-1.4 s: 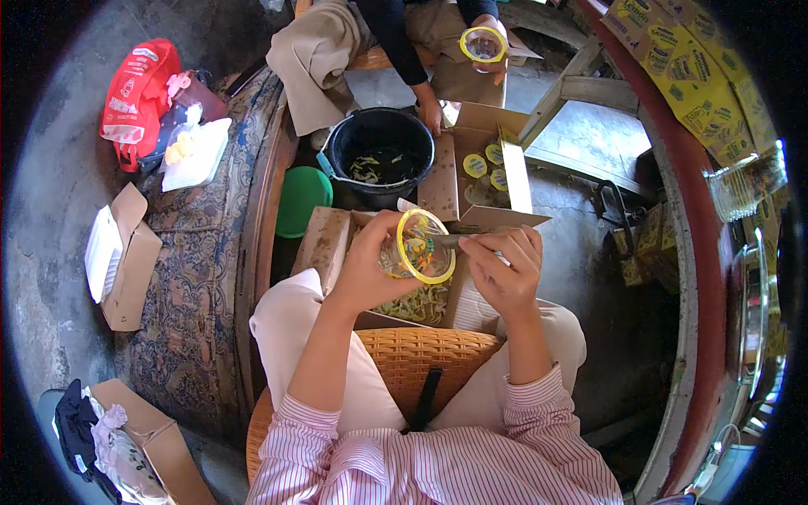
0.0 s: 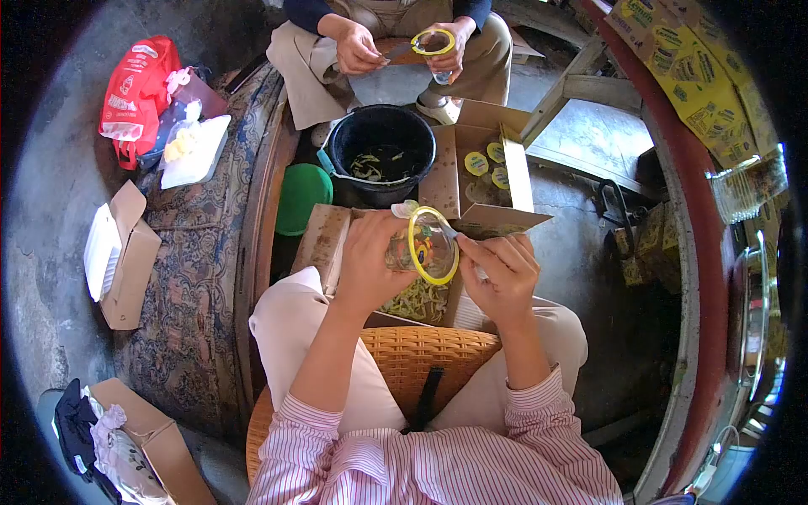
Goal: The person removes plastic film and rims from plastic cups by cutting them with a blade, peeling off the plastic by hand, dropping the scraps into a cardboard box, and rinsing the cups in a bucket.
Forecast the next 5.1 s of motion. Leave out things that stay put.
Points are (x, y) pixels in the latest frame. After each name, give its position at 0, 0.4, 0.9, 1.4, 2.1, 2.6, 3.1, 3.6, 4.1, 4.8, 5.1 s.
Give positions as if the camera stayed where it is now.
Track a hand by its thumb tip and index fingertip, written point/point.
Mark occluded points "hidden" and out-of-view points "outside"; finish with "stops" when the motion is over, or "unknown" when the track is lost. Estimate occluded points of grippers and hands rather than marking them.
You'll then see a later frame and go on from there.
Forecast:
clear plastic cup with yellow rim: (423, 247) (425, 250) (424, 247) (424, 249) (425, 253) (427, 254) (430, 259) (431, 261) (426, 267) (428, 269) (431, 273)
small metal blade: (458, 237) (456, 236) (457, 235) (457, 237) (457, 242) (454, 244) (450, 249) (487, 237) (466, 241) (454, 247) (458, 246)
left hand: (419, 259)/(409, 224) (422, 259)/(412, 223) (422, 260)/(412, 221) (424, 268)/(414, 224) (428, 286)/(424, 228) (430, 287)/(427, 229) (437, 296)/(437, 233) (436, 306)/(440, 240) (424, 310)/(436, 241) (420, 313)/(431, 239) (423, 318)/(440, 244)
right hand: (470, 254)/(464, 240) (468, 253)/(464, 238) (470, 255)/(466, 240) (467, 254)/(466, 240) (464, 255)/(464, 244) (466, 257)/(463, 247) (466, 257)/(461, 250) (498, 238)/(495, 237) (486, 251)/(481, 244) (470, 258)/(465, 247) (463, 261)/(459, 249)

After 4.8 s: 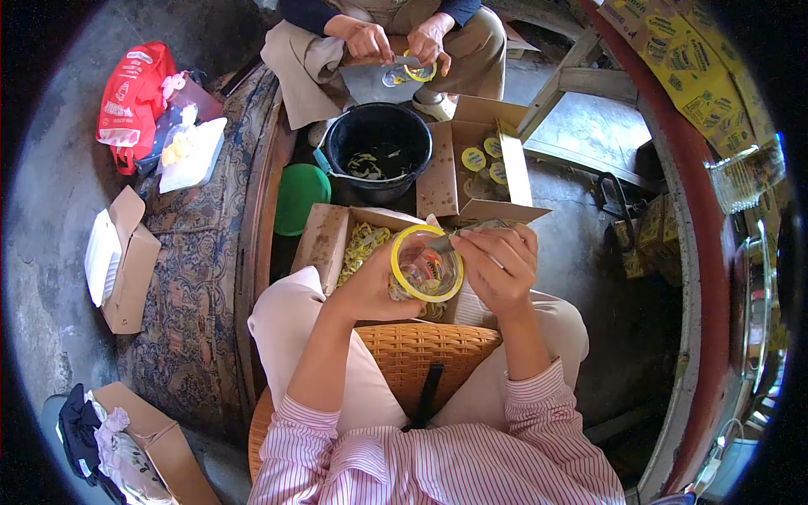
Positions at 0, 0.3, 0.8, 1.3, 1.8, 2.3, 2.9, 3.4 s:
clear plastic cup with yellow rim: (424, 265) (427, 269) (424, 268) (420, 273) (423, 269) (401, 261) (398, 230) (393, 226)
small metal blade: (448, 242) (452, 241) (474, 216) (485, 257) (471, 254) (486, 253) (488, 240) (486, 243)
left hand: (417, 309)/(426, 235) (420, 314)/(435, 240) (422, 315)/(432, 237) (415, 309)/(434, 258) (422, 304)/(433, 249) (403, 296)/(412, 246) (419, 259)/(390, 201) (414, 254)/(382, 194)
right hand: (465, 253)/(459, 242) (458, 256)/(453, 244) (477, 233)/(478, 224) (458, 256)/(456, 246) (451, 245)/(458, 244) (466, 245)/(461, 236) (465, 236)/(475, 208) (463, 235)/(474, 208)

